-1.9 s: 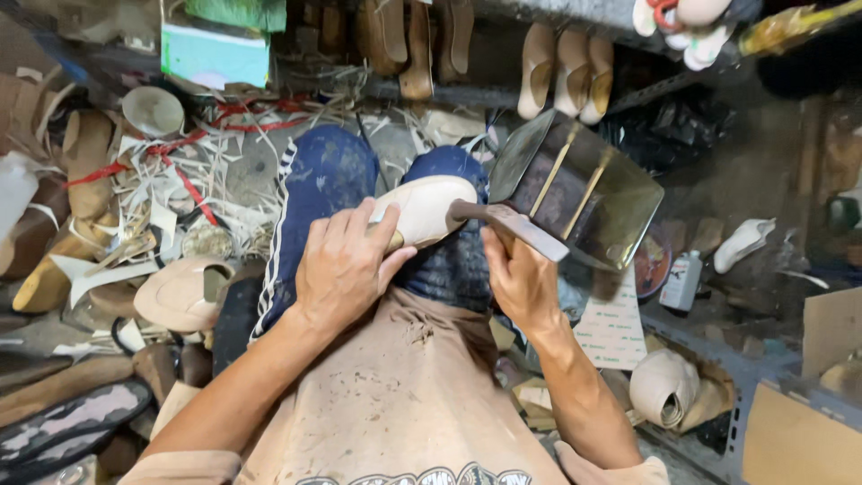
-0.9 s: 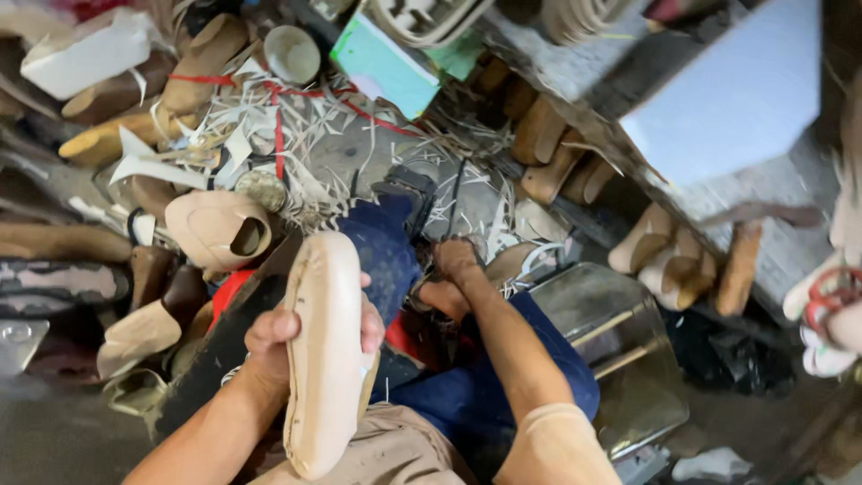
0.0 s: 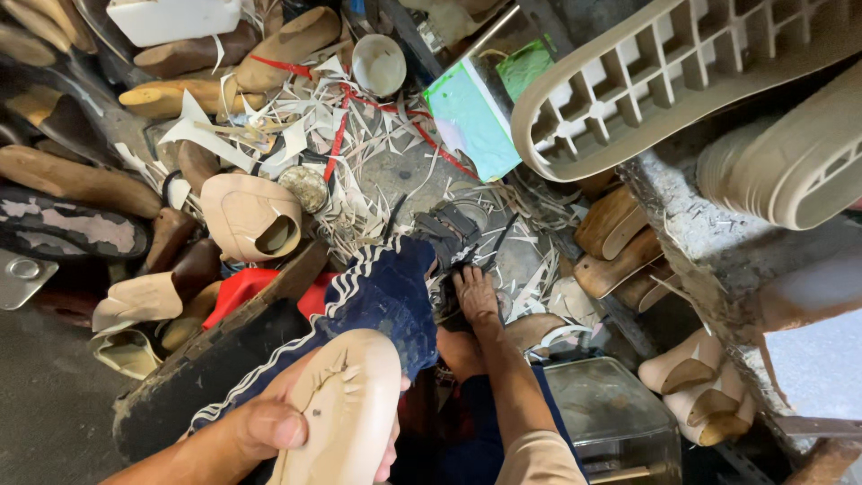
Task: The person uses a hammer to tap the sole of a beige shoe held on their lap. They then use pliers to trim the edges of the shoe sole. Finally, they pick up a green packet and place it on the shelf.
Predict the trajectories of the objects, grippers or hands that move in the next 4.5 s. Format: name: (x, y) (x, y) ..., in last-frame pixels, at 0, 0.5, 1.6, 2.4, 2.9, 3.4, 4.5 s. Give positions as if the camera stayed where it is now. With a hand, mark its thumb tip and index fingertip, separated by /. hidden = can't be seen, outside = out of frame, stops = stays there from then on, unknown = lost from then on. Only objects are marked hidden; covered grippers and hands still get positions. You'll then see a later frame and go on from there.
beige shoe on a wooden last: (343, 418) (355, 416) outside outside outside outside outside
hammer with wooden handle: (824, 451) (824, 451) (824, 451) (824, 451) (824, 451) hidden outside
left hand: (295, 434)/(398, 382) (310, 435)/(405, 380) outside outside/(491, 433) outside outside/(436, 474) outside
right hand: (462, 285)/(456, 277) (460, 294)/(459, 291) outside outside outside outside outside

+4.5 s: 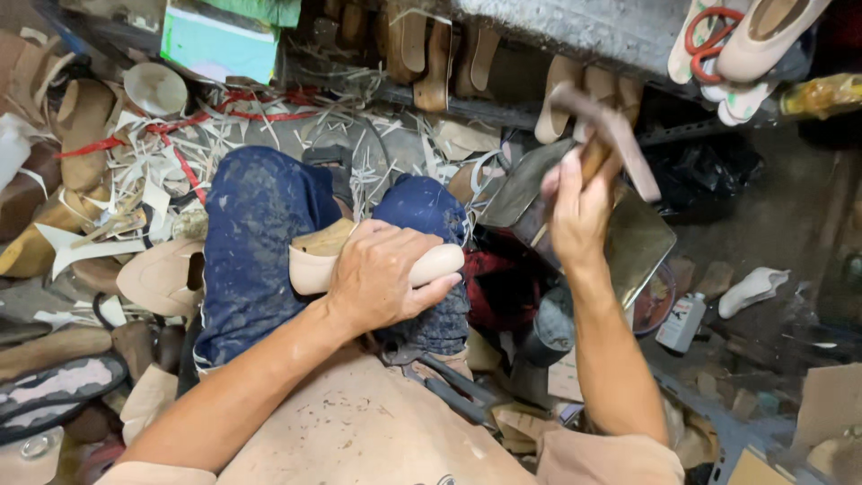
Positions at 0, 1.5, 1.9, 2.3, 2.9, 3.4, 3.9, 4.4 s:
beige shoe on a wooden last: (370, 261) (389, 269) (417, 283) (363, 289) (372, 275) (370, 283) (364, 286) (371, 278)
hammer with wooden handle: (599, 145) (561, 274) (525, 276) (536, 292) (527, 257) (484, 231) (439, 256) (453, 331)
left hand: (455, 281)/(441, 248) (457, 285)/(449, 260) (456, 306)/(452, 269) (444, 356)/(447, 305) (387, 305)/(365, 265) (386, 315)/(370, 280) (389, 316)/(367, 275) (387, 305)/(361, 265)
right hand: (571, 157)/(577, 148) (547, 281)/(525, 294) (515, 282)/(501, 289) (518, 294)/(503, 298) (498, 270)/(499, 272) (462, 244)/(488, 256) (428, 269)/(450, 285) (435, 325)/(444, 313)

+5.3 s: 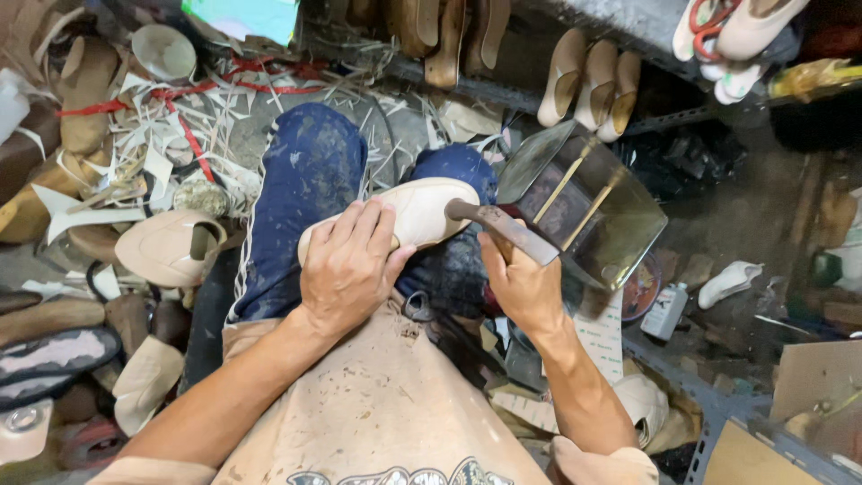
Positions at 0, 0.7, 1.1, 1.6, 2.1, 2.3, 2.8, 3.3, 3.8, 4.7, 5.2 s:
beige shoe on a wooden last: (401, 218) (366, 194) (376, 208) (377, 255) (379, 234) (377, 216) (377, 205) (474, 251) (532, 125) (518, 67) (518, 67)
hammer with wooden handle: (504, 236) (601, 6) (596, 10) stops
dark metal pliers: (442, 330) (442, 330) (451, 332) (457, 351) (454, 335) (457, 332) (448, 327) stops
left hand: (416, 246)/(392, 207) (323, 199)/(364, 142) (328, 166)/(395, 154) (360, 210)/(417, 195) (341, 183)/(413, 179) (357, 173)/(407, 172) (351, 167)/(404, 175) (460, 299)/(459, 199) (368, 214)/(360, 161) (131, 311)/(139, 315) (166, 249)/(167, 249)
right hand: (483, 231)/(492, 229) (588, 35)/outside (459, 335)/(469, 328) (458, 354)/(467, 349) (455, 345)/(463, 344) (468, 339)/(473, 333) (481, 320)/(479, 318) (501, 309)/(442, 297) (530, 131)/(524, 126) (512, 192)/(516, 175) (519, 241)/(524, 225)

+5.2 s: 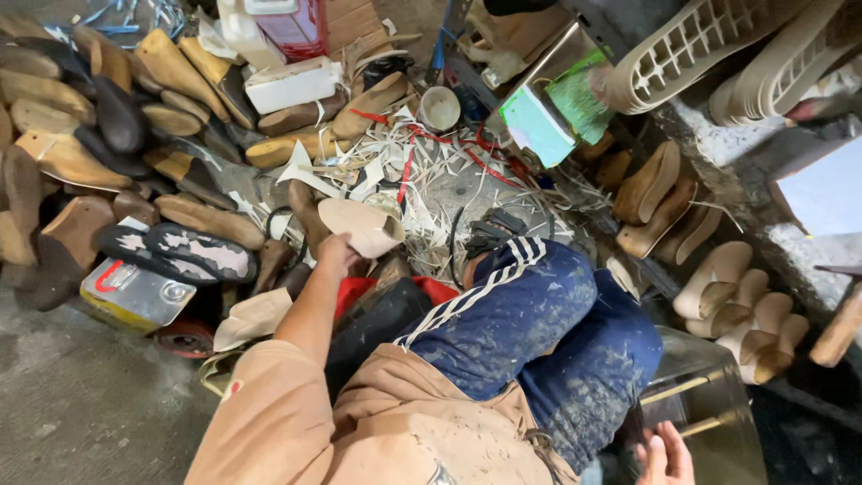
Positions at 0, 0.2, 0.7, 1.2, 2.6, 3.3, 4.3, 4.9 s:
loose beige shoe upper: (360, 226) (414, 195) (598, 355) outside (483, 395) (564, 409) (511, 445) (494, 408)
left hand: (351, 234)/(349, 232) (395, 213)/(403, 202) (546, 430)/(576, 372) (532, 435)/(559, 435) (474, 334)/(484, 346) (517, 353)/(523, 372) (521, 456)/(524, 429) (508, 437)/(486, 436)
right hand: (657, 439)/(666, 427) (660, 400)/(667, 379) (563, 433)/(566, 417) outside/(597, 471) (591, 443)/(598, 427) (529, 482)/(556, 478) (534, 462)/(532, 459) (560, 462)/(573, 423)

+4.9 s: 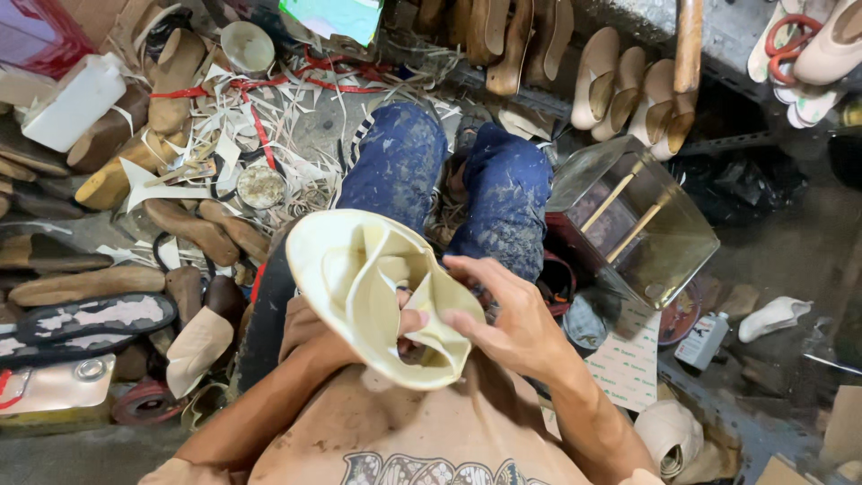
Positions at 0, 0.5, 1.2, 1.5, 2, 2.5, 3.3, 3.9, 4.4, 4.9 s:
loose beige shoe upper: (381, 296) (385, 360) (437, 321) (414, 271) stops
metal tin covered with green packet: (331, 18) (331, 18) (331, 18) (331, 18) outside outside (469, 178) (504, 195) (507, 189) (487, 183)
left hand: (431, 316)/(414, 328) (435, 301)/(431, 300) (419, 282)/(403, 287) (322, 16)/(321, 12) (280, 1)/(280, 32) (332, 17)/(314, 40) (489, 334)/(500, 324) (556, 326)/(554, 291) (555, 283)/(539, 279) (524, 211)/(512, 212)
right hand: (451, 306)/(449, 266) (456, 282)/(453, 259) (501, 286)/(489, 264) (519, 282)/(514, 261) (543, 243)/(547, 228) (543, 244)/(548, 230) (618, 241)/(606, 166) (564, 250)/(574, 283) (613, 245)/(589, 260) (542, 279)/(554, 243)

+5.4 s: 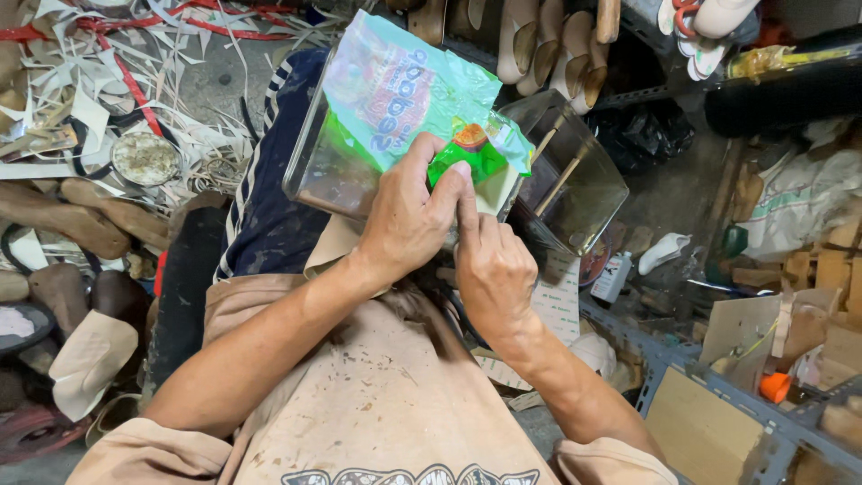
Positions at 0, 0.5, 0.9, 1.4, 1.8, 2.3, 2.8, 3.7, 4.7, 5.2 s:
loose beige shoe upper: (334, 248) (334, 248) (334, 248) (334, 248) (375, 235) (379, 225) (377, 307) (347, 301) (359, 174) (349, 165)
metal tin covered with green packet: (401, 128) (397, 140) (462, 155) (366, 143) outside outside outside outside hidden hidden
small cream stiffener piece: (488, 195) (633, 206) hidden hidden hidden hidden hidden hidden hidden hidden
left hand: (460, 164)/(454, 167) (453, 214)/(448, 209) (518, 272)/(532, 239) (243, 120)/(273, 113) (157, 63)/(166, 67) outside (382, 278)/(371, 264) (357, 232)/(358, 213) (350, 182)/(339, 149) (342, 172)/(337, 149)
right hand: (478, 225)/(468, 183) (650, 237)/(665, 212) (453, 319)/(440, 300) (464, 252)/(485, 197) (399, 259)/(442, 199) (457, 241)/(449, 209) (406, 258)/(395, 225) (457, 245)/(449, 222) (409, 161)/(421, 151) (387, 154)/(387, 146)

